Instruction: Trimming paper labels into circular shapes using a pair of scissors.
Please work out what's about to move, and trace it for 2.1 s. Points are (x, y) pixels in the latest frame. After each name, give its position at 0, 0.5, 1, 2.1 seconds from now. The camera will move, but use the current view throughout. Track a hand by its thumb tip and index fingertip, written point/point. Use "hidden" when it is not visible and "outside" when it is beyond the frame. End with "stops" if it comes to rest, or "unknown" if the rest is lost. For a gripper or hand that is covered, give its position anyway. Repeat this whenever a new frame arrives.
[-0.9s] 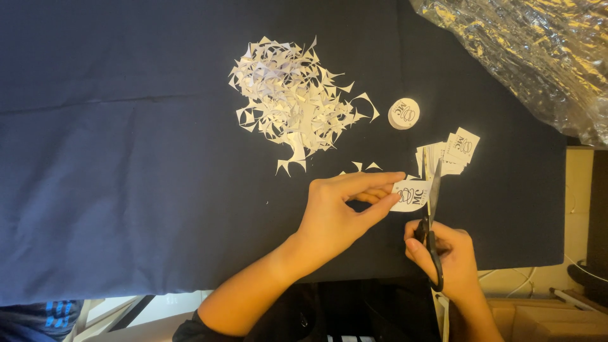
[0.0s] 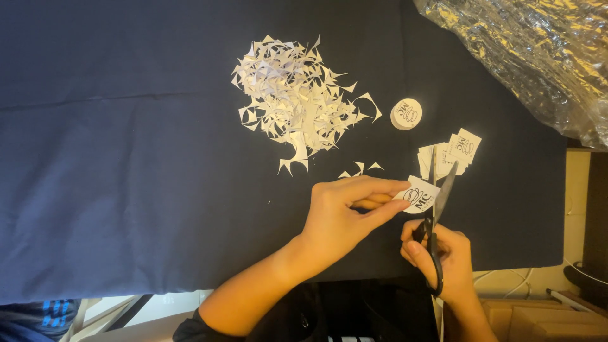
right hand: (406, 241)/(404, 241) (407, 243)/(411, 251) (408, 249)/(405, 247) (400, 241)/(401, 243)

